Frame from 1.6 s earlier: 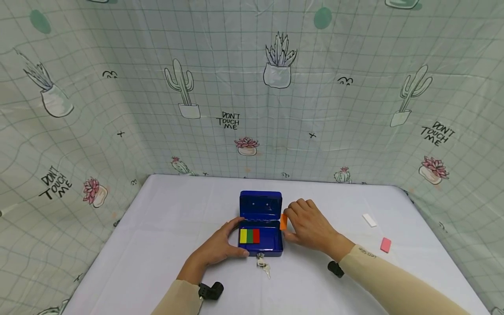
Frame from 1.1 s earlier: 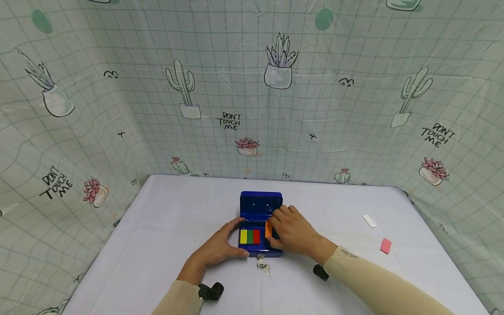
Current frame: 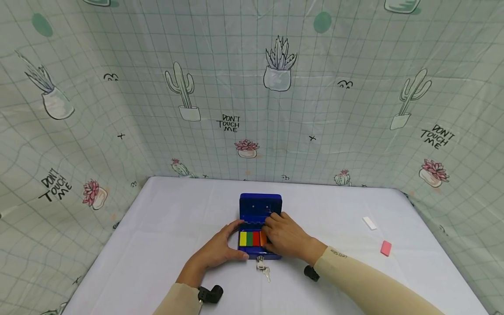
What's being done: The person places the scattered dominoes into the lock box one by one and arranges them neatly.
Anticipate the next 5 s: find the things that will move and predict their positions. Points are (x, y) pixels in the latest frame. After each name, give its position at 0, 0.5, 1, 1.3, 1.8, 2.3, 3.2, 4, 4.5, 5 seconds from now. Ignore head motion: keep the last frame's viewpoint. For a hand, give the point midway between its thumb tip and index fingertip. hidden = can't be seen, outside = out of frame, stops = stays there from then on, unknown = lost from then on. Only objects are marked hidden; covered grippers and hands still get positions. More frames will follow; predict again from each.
right hand: (266, 237) (264, 238) (264, 237) (266, 236) (277, 231) (307, 227) (371, 240) (387, 247) (387, 246) (382, 242)

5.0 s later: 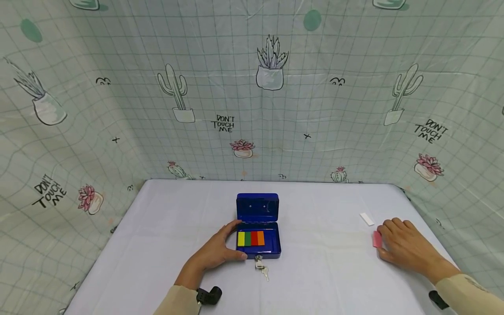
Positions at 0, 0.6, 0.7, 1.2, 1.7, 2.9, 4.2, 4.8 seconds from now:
pink domino: (377, 239) (359, 232) (356, 232) (341, 228) (326, 229) (295, 228) (268, 233) (267, 236)
right hand: (379, 238) (362, 231) (359, 230) (345, 227) (330, 227) (298, 225) (272, 232) (269, 235)

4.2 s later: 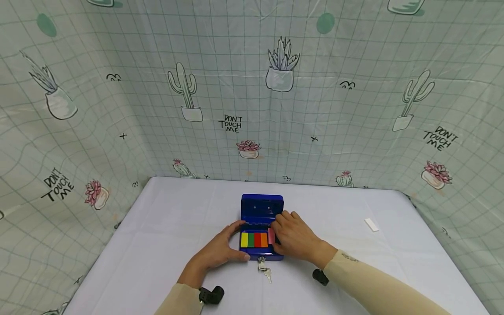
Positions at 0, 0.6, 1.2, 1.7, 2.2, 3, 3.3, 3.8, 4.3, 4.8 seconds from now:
right hand: (276, 234) (273, 237) (274, 238) (273, 239) (273, 236) (280, 231) (292, 227) (313, 221) (335, 221) (353, 220)

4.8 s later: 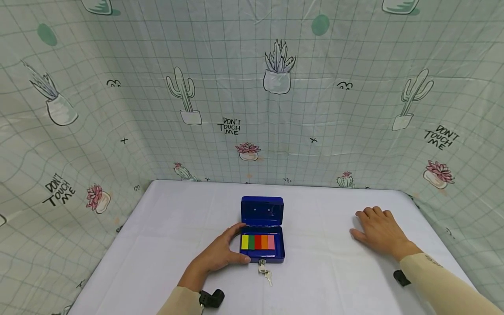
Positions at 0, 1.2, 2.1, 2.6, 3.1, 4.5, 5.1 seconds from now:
white domino: hidden (380, 237) (379, 235) (373, 233) (357, 227) (290, 229) (276, 237)
right hand: (355, 221) (377, 237) (380, 236) (374, 233) (359, 227) (294, 228) (280, 237)

